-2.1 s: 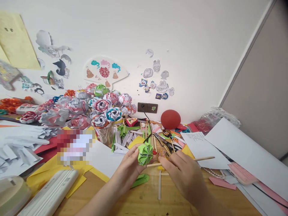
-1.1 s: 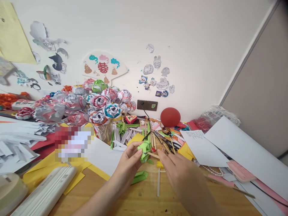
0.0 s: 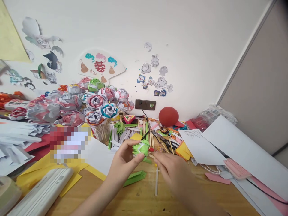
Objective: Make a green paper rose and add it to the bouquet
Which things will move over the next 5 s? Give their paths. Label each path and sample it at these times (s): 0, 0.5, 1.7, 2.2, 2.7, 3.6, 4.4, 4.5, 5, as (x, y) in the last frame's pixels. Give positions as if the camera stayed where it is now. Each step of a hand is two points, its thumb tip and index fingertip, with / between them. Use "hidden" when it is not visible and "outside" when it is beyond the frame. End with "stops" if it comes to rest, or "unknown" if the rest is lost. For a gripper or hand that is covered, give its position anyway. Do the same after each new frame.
green paper rose: (141, 149) (153, 147) hidden (176, 143) (164, 130) (170, 135) (166, 134) (166, 133) (163, 123)
wooden stick stem: (152, 157) hidden hidden hidden hidden (166, 165) (165, 166) (165, 166) (167, 156)
left hand: (145, 152)/(141, 144) (157, 154)/(155, 140) unknown
right hand: (158, 159)/(151, 159) (161, 156)/(155, 165) unknown

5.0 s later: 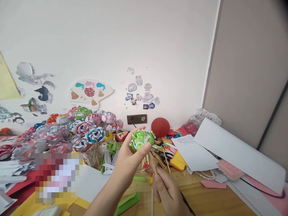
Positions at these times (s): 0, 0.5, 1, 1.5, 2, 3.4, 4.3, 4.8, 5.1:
green paper rose: (142, 140) (142, 142) (134, 136) (131, 134) (128, 135) (136, 133) (148, 124) (142, 128) (144, 128)
wooden stick stem: (155, 170) (153, 174) (153, 179) (151, 171) (151, 172) (153, 169) (160, 158) (156, 163) (153, 160)
left hand: (151, 141)/(144, 129) (150, 141)/(145, 132) (138, 132)/(140, 131) (135, 130)/(138, 131) (137, 134)/(134, 130) (131, 130)/(139, 126) (96, 124)/(95, 127) (152, 141)/(155, 148) (151, 141)/(154, 150)
right hand: (155, 175)/(144, 173) (153, 176)/(141, 173) (154, 179)/(139, 170) (154, 176)/(145, 161) (153, 179)/(143, 165) (155, 176)/(148, 160) (161, 163)/(156, 150) (157, 168)/(151, 153) (155, 165)/(148, 158)

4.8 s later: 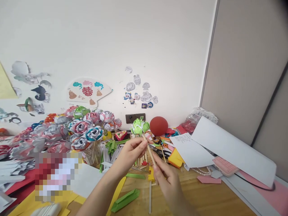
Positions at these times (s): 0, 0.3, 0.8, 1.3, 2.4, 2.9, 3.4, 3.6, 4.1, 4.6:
green paper rose: (140, 127) (142, 127) (160, 145) (163, 146) (162, 143) (162, 137) stops
wooden stick stem: (153, 161) (150, 158) hidden hidden (143, 181) (152, 147) (152, 147) (153, 147) (148, 150) (144, 154)
left hand: (149, 139)/(152, 146) (148, 139)/(152, 148) (153, 152)/(154, 162) (157, 155)/(157, 167) (156, 152)/(151, 169) (156, 147)/(151, 163) (153, 147)/(156, 158) (153, 147)/(156, 158) (153, 148)/(155, 151) (142, 143)/(146, 147)
right hand: (154, 165)/(149, 151) (153, 163)/(146, 156) (169, 169)/(172, 128) (165, 165)/(163, 129) (171, 160)/(161, 127) (169, 146)/(162, 126) (169, 146)/(161, 126) (169, 146)/(162, 126) (163, 148)/(162, 128) (163, 146)/(164, 128)

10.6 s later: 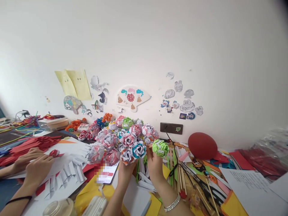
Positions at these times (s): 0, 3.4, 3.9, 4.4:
green paper rose: (160, 148) (182, 147) (162, 175) (171, 184)
wooden stick stem: hidden (163, 150) (194, 195) outside
left hand: (136, 158)/(133, 155) (135, 163)/(130, 154) (164, 188)/(146, 157) unknown
right hand: (146, 149)/(144, 148) (156, 150)/(154, 157) (202, 200)/(204, 215) outside

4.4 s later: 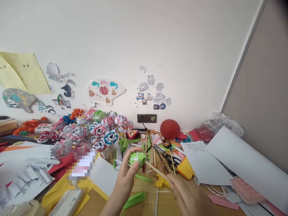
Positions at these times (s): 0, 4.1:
green paper rose: (137, 160) (126, 130)
right hand: (176, 183)/(165, 180) (117, 141)/(111, 140)

